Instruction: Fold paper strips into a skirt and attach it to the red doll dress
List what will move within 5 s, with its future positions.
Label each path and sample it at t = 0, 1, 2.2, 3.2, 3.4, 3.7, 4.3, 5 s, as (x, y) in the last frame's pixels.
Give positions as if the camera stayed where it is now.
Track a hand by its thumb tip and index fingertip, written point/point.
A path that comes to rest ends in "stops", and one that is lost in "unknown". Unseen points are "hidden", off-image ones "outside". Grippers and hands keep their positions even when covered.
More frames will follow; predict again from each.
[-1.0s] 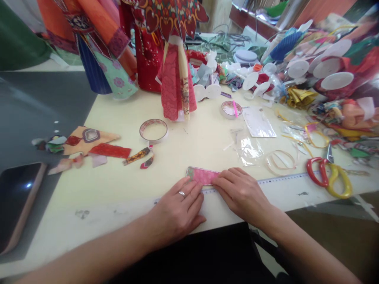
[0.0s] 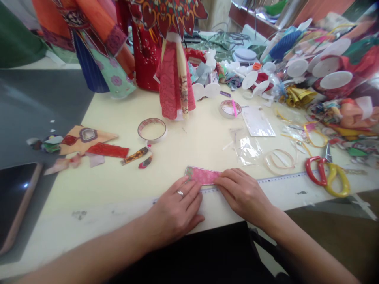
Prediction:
pink patterned paper strip: (203, 176) (203, 176) (204, 176) (204, 176) (206, 176) (207, 176) (214, 176) (220, 176)
left hand: (204, 214)/(202, 197) (204, 213)/(202, 197) (203, 212)/(203, 197) (203, 213)/(202, 197) (201, 213)/(202, 197) (200, 212)/(203, 197) (210, 191)/(216, 187) (216, 181)/(213, 186)
right hand: (223, 183)/(215, 186) (224, 185)/(216, 188) (228, 183)/(221, 187) (229, 187)/(219, 187) (233, 185)/(226, 185) (235, 188)/(230, 181) (238, 183)/(232, 180) (231, 188)/(221, 186)

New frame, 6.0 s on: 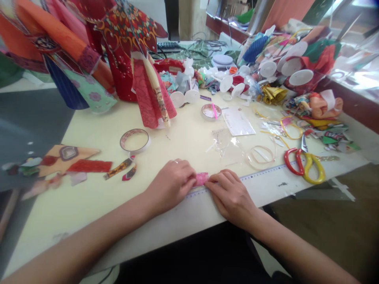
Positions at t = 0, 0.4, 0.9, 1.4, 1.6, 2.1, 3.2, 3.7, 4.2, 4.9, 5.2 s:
pink patterned paper strip: (201, 179) (202, 179) (187, 167) (167, 155) (163, 150) (161, 149) (162, 152) (157, 151) (160, 152) (163, 155) (161, 154)
left hand: (196, 180)/(196, 181) (199, 177)/(195, 182) (191, 165)/(185, 166) (173, 150)/(176, 152) (168, 147)/(172, 146) (167, 145)/(171, 148) (169, 147)/(172, 153) (164, 143)/(166, 149) (167, 146)/(170, 149) (170, 151)/(174, 148) (168, 149)/(169, 148)
right hand: (214, 188)/(204, 187) (216, 187)/(205, 181) (195, 162)/(193, 163) (172, 137)/(173, 145) (173, 143)/(172, 146) (173, 148)/(170, 149) (175, 149)/(168, 150) (173, 153)/(165, 156) (171, 152)/(164, 154) (171, 149)/(167, 152) (170, 150)/(167, 152)

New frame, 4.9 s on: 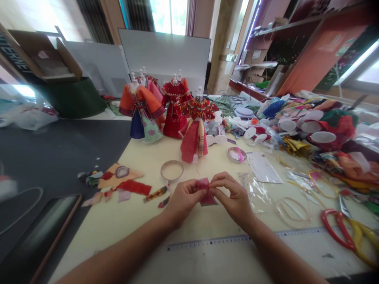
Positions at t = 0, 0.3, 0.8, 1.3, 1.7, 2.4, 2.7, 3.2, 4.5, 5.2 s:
left hand: (213, 189)/(213, 187) (210, 187)/(208, 185) (208, 188)/(207, 184) (210, 190)/(209, 185) (213, 192)/(211, 185) (214, 193)/(210, 176) (211, 190)/(204, 171) (210, 188)/(204, 177) (211, 187)/(209, 187) (209, 186)/(208, 188)

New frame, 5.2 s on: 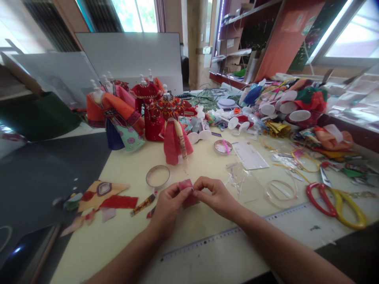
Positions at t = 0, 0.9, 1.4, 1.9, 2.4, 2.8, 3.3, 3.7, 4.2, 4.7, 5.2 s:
pink patterned paper strip: (188, 192) (196, 199) (195, 200) (195, 202) (196, 200) stops

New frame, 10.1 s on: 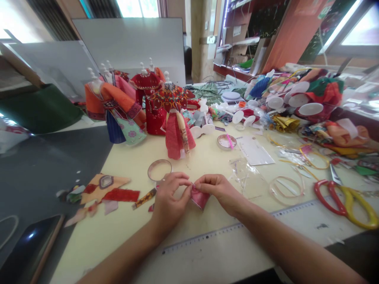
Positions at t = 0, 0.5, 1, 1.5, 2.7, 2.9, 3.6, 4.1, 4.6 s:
left hand: (188, 186)/(191, 186) (189, 188)/(194, 188) (190, 189)/(194, 188) (190, 190)/(195, 188) (190, 182)/(188, 170) stops

